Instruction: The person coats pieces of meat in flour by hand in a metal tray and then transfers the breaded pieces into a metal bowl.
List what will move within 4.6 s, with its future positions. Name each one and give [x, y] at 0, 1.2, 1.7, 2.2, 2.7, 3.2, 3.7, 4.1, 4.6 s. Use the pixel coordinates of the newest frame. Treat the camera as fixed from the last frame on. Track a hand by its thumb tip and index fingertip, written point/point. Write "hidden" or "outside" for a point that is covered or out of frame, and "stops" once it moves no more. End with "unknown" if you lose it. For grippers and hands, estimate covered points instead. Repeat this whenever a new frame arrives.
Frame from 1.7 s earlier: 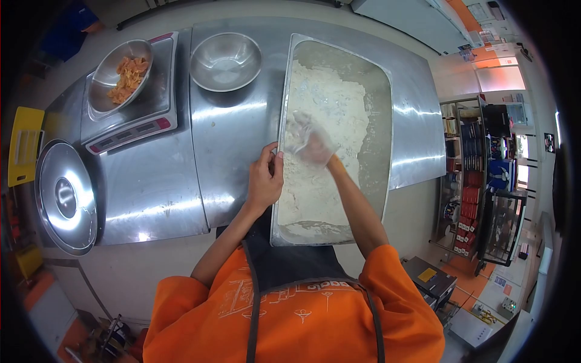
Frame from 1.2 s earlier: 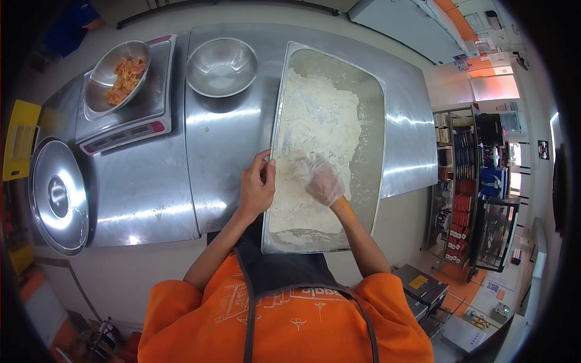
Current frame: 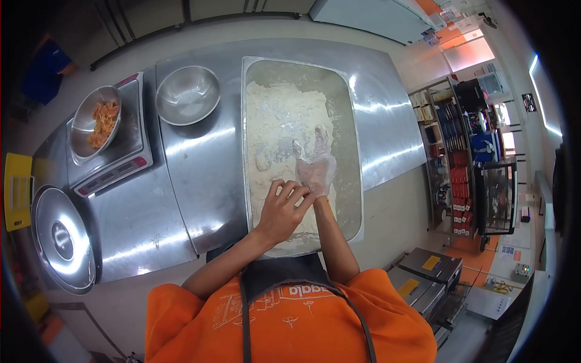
left hand: [305, 207]/[312, 196] [249, 174]/[243, 164] [244, 169]/[245, 166] stops
right hand: [296, 144]/[320, 127] [268, 161]/[265, 146] [283, 185]/[280, 171] [285, 193]/[288, 185] [275, 185]/[271, 170] [266, 176]/[261, 150] [270, 215]/[268, 207] [284, 207]/[284, 204] [268, 209]/[261, 199]

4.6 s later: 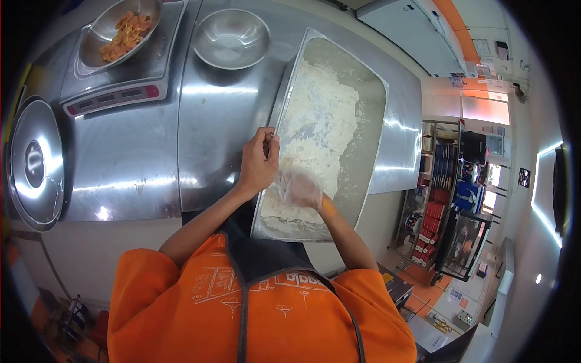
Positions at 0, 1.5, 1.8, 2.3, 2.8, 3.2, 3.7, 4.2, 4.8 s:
left hand: [277, 138]/[274, 136] [279, 138]/[277, 135] [278, 139]/[272, 132] [275, 135]/[272, 128] [271, 131]/[266, 123] [273, 136]/[268, 129] [281, 145]/[277, 135] [289, 148]/[286, 147] [222, 65]/[204, 64]
right hand: [279, 186]/[273, 172] [296, 136]/[296, 122] [256, 165]/[253, 156] [287, 171]/[287, 166] [267, 164]/[268, 158] [292, 161]/[297, 154] [284, 175]/[279, 160] [282, 210]/[282, 173] [320, 186]/[322, 170]

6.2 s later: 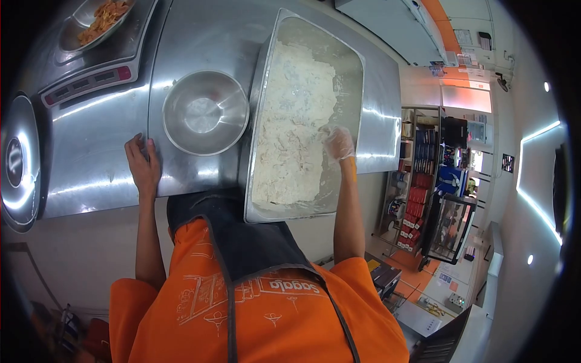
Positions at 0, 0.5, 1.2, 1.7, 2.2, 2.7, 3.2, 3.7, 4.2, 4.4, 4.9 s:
flour-coated meat piece: [323, 133] [316, 130] [331, 127] [287, 111] [202, 114] stops
flour-coated meat piece: hidden hidden hidden hidden hidden hidden hidden hidden [292, 127] [291, 130] [314, 138]
right hand: [320, 133]/[321, 130] [315, 128]/[315, 125] [330, 121]/[332, 119] [310, 107]/[308, 96] [287, 105]/[286, 94] [280, 135]/[281, 134] [285, 139]/[285, 140] [293, 143]/[292, 143] [310, 136]/[313, 134] [313, 135]/[312, 134] [314, 143]/[315, 140]

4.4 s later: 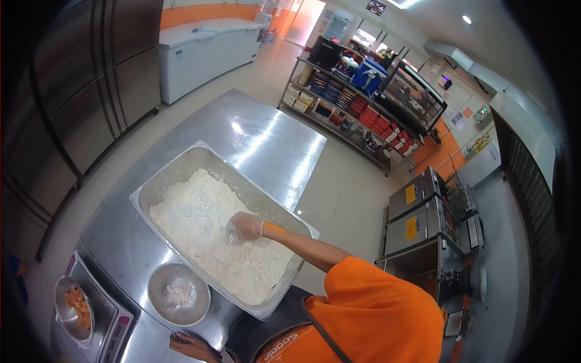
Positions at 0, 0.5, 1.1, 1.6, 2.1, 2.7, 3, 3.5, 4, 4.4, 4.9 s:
flour-coated meat piece: [231, 234] [244, 224] [177, 276] [173, 291] [173, 291] [173, 291] [173, 291] [173, 291] [173, 291] hidden hidden
flour-coated meat piece: hidden hidden hidden hidden [230, 239] [226, 232] [217, 239] [220, 238] [215, 231] [173, 294] hidden
right hand: [235, 231]/[235, 229] [237, 239]/[238, 234] [178, 281]/[165, 273] [239, 228]/[234, 224] [220, 245]/[221, 244] [216, 237]/[217, 234] [207, 250]/[207, 246] [212, 241]/[210, 240] [204, 243]/[202, 236] [189, 242]/[179, 236] [206, 229]/[207, 227]

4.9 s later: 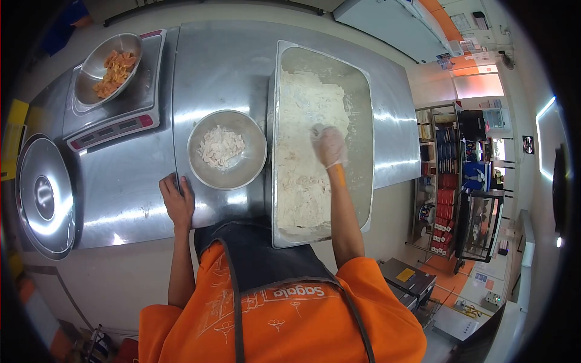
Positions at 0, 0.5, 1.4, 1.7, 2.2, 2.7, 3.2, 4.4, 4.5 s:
flour-coated meat piece: hidden hidden [325, 164] [337, 151] [222, 147] hidden hidden hidden hidden
flour-coated meat piece: hidden hidden hidden hidden hidden [309, 157] [294, 153] [223, 146] hidden
right hand: [311, 132]/[313, 132] [298, 155]/[301, 155] [321, 161]/[329, 159] [338, 151]/[341, 151] [276, 162]/[277, 149] [309, 158]/[308, 152] [308, 153]/[306, 143] [304, 181]/[310, 177] [308, 178]/[317, 173]

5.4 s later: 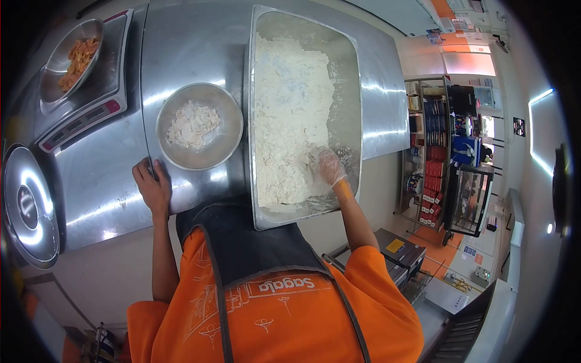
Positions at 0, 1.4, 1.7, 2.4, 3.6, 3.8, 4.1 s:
flour-coated meat piece: [315, 158] [337, 125] [262, 108] [198, 124] hidden hidden hidden
right hand: [317, 161]/[316, 157] [334, 127]/[336, 122] [270, 106]/[275, 92] [272, 161]/[272, 135] [328, 118]/[330, 109] [316, 119]/[319, 105] [308, 121]/[305, 116]

